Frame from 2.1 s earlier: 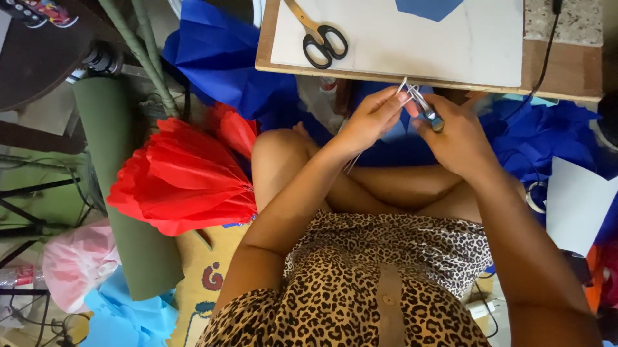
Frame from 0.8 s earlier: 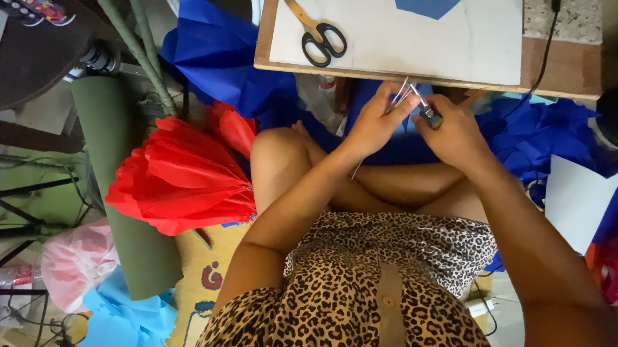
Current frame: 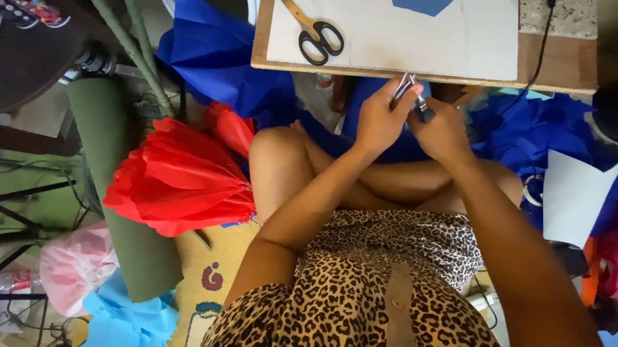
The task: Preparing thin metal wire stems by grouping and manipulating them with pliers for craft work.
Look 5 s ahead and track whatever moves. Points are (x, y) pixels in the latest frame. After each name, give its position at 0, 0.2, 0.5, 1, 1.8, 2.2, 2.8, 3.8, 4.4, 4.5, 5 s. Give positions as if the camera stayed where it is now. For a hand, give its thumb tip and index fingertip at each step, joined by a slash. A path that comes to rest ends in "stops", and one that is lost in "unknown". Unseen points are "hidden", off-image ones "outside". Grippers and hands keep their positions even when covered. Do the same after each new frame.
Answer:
bundle of thin metal wires: (394, 100) (393, 100) (393, 95) (369, 93) (354, 64) (368, 74) (367, 53) (390, 85) (382, 106) (385, 106) (388, 105)
blue-handled needle-nose pliers: (421, 106) (421, 108) (417, 109) (472, 39) (441, 24) (441, 24) (441, 24) (430, 95) (424, 114) (422, 115) (419, 119)
left hand: (421, 90)/(414, 99) (420, 89)/(414, 95) (419, 89)/(409, 74) (354, 53)/(372, 43) (340, 28)/outside (362, 37)/(391, 28) (363, 56)/(378, 76) (383, 88)/(401, 83) (388, 113)/(395, 109) (389, 114)/(396, 110) (381, 107)/(392, 117)
right hand: (410, 113)/(418, 121) (411, 116)/(419, 125) (406, 117)/(410, 127) (451, 44)/(461, 39) (384, 60)/(372, 58) (373, 99)/(361, 97) (421, 59)/(432, 28) (417, 113)/(417, 82) (421, 127)/(420, 98) (419, 128)/(420, 100) (413, 132)/(414, 102)

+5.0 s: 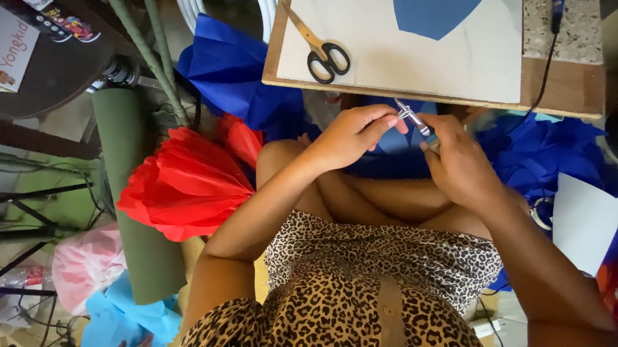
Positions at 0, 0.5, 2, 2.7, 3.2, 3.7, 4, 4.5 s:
bundle of thin metal wires: (396, 117) (396, 122) (365, 130) (367, 134) (359, 136) (358, 137) (357, 136) (355, 132)
left hand: (389, 119)/(399, 129) (396, 129)/(398, 129) (400, 114)/(402, 116) (396, 118)/(408, 115) (391, 124)/(401, 117) (396, 123)/(403, 122) (394, 124)/(404, 120) (391, 113)/(403, 109)
right hand: (421, 144)/(422, 115) (423, 146)/(425, 121) (415, 141)/(422, 124) (424, 143)/(432, 104) (438, 142)/(443, 100) (430, 140)/(430, 112) (418, 140)/(426, 112) (417, 131)/(431, 125)

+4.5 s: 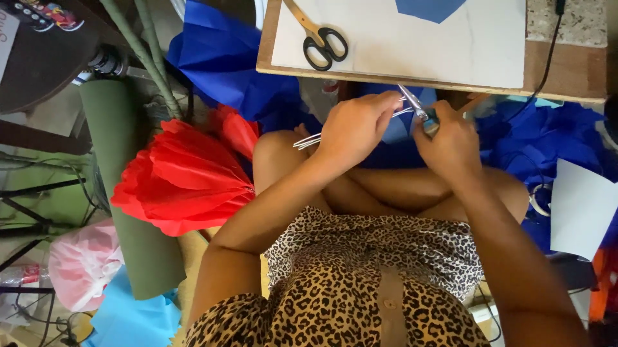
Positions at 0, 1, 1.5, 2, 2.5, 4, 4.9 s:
bundle of thin metal wires: (352, 125) (356, 129) (384, 127) (392, 113) (380, 110) (384, 141) (378, 110)
blue-handled needle-nose pliers: (425, 119) (434, 108) (435, 122) (453, 113) (444, 111) (442, 123) (427, 107)
left hand: (390, 105)/(402, 101) (394, 112)/(397, 129) (397, 114)/(409, 130) (393, 124)/(403, 118) (396, 114)/(403, 102) (401, 119)/(408, 121) (403, 94)/(410, 87)
right hand: (416, 124)/(430, 118) (441, 122)/(449, 78) (428, 131)/(434, 108) (441, 127)/(443, 115) (430, 126)/(431, 109) (431, 139)/(434, 127) (413, 115)/(424, 106)

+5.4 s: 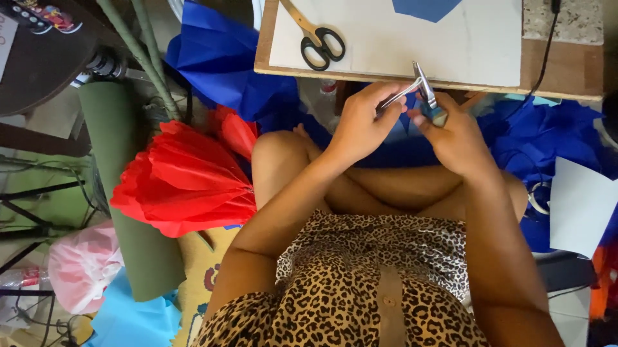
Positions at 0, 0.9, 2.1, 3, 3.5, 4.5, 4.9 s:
bundle of thin metal wires: (381, 105) (382, 104) (375, 102) (401, 130) (394, 127) (405, 137) (408, 162)
blue-handled needle-nose pliers: (433, 106) (427, 117) (440, 114) (454, 109) (371, 203) (421, 184) (420, 204)
left hand: (398, 100)/(405, 83) (403, 100)/(404, 100) (380, 98)/(389, 104) (374, 96)/(400, 83) (403, 109)/(416, 121) (408, 117)/(424, 145) (412, 135)/(409, 168)
right hand: (410, 119)/(419, 103) (404, 133)/(408, 125) (418, 126)/(428, 108) (432, 117)/(433, 119) (367, 186)/(361, 195) (391, 185)/(401, 184) (396, 206)/(397, 199)

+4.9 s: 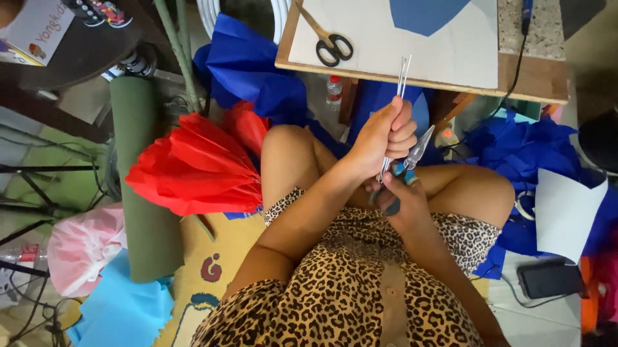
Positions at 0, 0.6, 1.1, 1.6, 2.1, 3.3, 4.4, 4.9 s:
bundle of thin metal wires: (395, 120) (405, 148) (417, 171) (414, 155) (399, 137) (362, 94) (380, 96) (374, 97)
blue-handled needle-nose pliers: (406, 171) (404, 198) (399, 213) (393, 194) (387, 185) (391, 150) (398, 162) (394, 160)
left hand: (398, 96)/(396, 127) (402, 122)/(437, 127) (423, 149)/(432, 164) (420, 138)/(433, 148) (404, 120)/(418, 128) (356, 63)/(370, 77) (379, 70)/(394, 87) (375, 68)/(383, 89)
right hand: (384, 173)/(386, 168) (389, 202)/(389, 199) (392, 212)/(388, 210) (386, 190)/(376, 192) (377, 184)/(371, 184) (365, 148)/(370, 148) (369, 166)/(380, 165) (367, 158)/(374, 159)

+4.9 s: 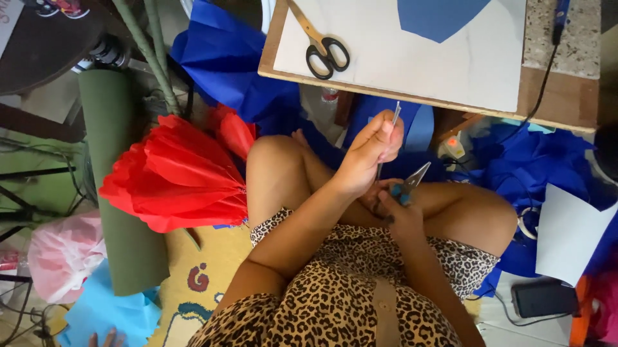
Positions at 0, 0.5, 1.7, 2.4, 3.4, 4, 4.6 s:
bundle of thin metal wires: (386, 147) (381, 136) (366, 140) (366, 144) (368, 144) (366, 141) (366, 147)
blue-handled needle-nose pliers: (402, 192) (436, 159) (430, 151) (433, 154) (427, 158) (433, 162) (427, 162)
left hand: (389, 116)/(397, 137) (389, 129)/(397, 144) (397, 140)/(395, 137) (393, 144)/(400, 145) (391, 137)/(403, 140) (391, 135)/(399, 136) (394, 141)/(402, 143)
right hand: (373, 188)/(380, 188) (416, 164)/(417, 143) (416, 156)/(432, 143) (428, 162)/(434, 144) (411, 165)/(424, 153) (415, 163)/(432, 153) (405, 171)/(421, 165)

